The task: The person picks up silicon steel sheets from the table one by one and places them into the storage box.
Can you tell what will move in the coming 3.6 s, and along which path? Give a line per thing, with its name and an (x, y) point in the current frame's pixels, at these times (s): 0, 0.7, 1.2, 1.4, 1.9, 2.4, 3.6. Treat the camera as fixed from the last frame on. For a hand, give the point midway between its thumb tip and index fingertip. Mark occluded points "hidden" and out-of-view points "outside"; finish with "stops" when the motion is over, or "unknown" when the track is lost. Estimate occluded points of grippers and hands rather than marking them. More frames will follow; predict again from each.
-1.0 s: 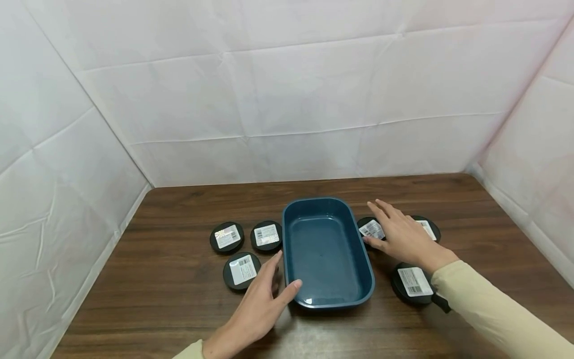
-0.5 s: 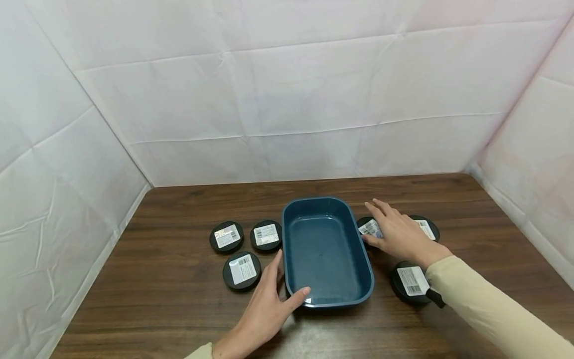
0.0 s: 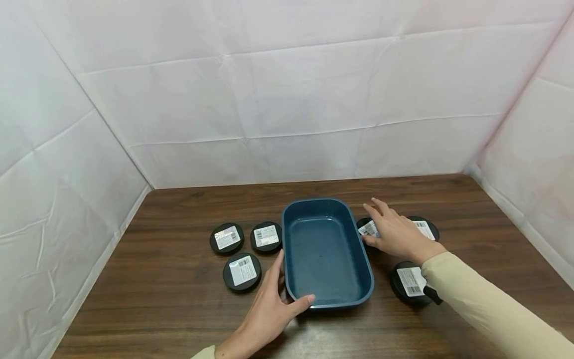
black round steel disc with white label: (370, 231) (370, 231) (368, 232) (369, 232) (370, 232) (371, 229) (370, 219)
right hand: (363, 218) (361, 224) (360, 230) (360, 231) (360, 231) (362, 227) (362, 216)

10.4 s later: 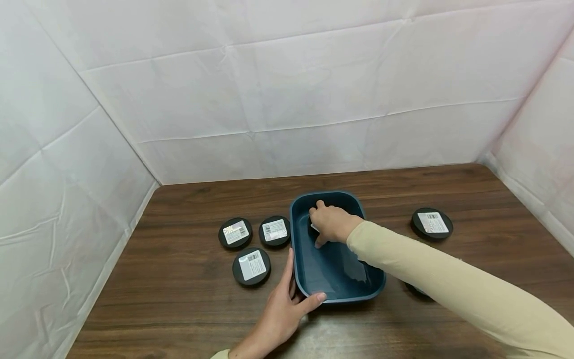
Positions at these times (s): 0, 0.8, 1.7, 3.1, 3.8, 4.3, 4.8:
right hand: (315, 228) (313, 227) (316, 223) (323, 218) (324, 222) (326, 227) unknown

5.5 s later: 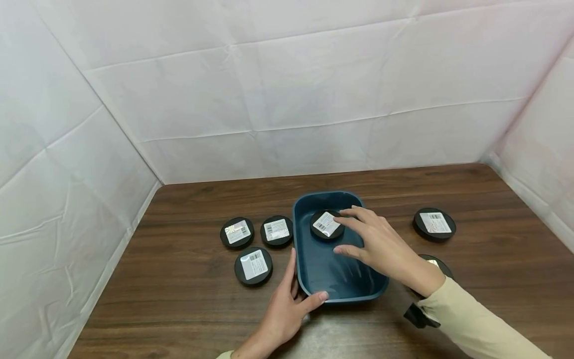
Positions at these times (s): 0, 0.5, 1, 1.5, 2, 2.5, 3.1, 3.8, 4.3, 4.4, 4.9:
right hand: (336, 233) (343, 234) (347, 238) (353, 244) (363, 253) (372, 259) (382, 263) (395, 263) (400, 264) (400, 264) (405, 264)

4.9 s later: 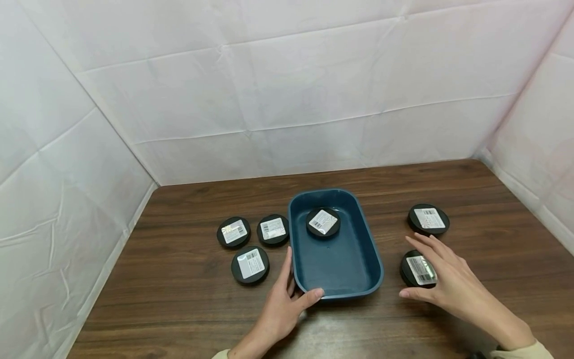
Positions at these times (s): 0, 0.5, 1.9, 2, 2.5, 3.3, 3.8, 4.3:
right hand: (400, 260) (405, 261) (414, 266) stops

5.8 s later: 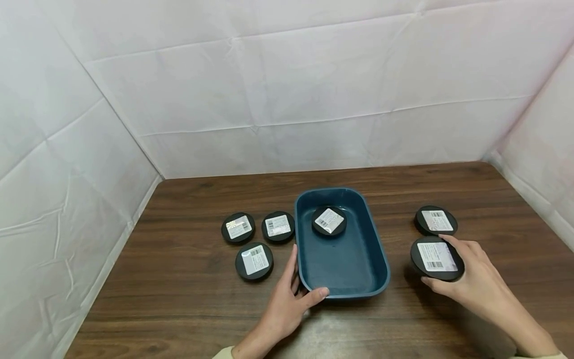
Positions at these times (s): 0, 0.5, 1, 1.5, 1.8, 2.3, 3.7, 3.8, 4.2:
black round steel disc with white label: (437, 258) (431, 256) (429, 255) (424, 251) (421, 250) (416, 248) (390, 254) (388, 254) (385, 254)
right hand: (427, 255) (422, 252) (420, 251) (414, 248) (412, 247) (409, 244) (383, 250) stops

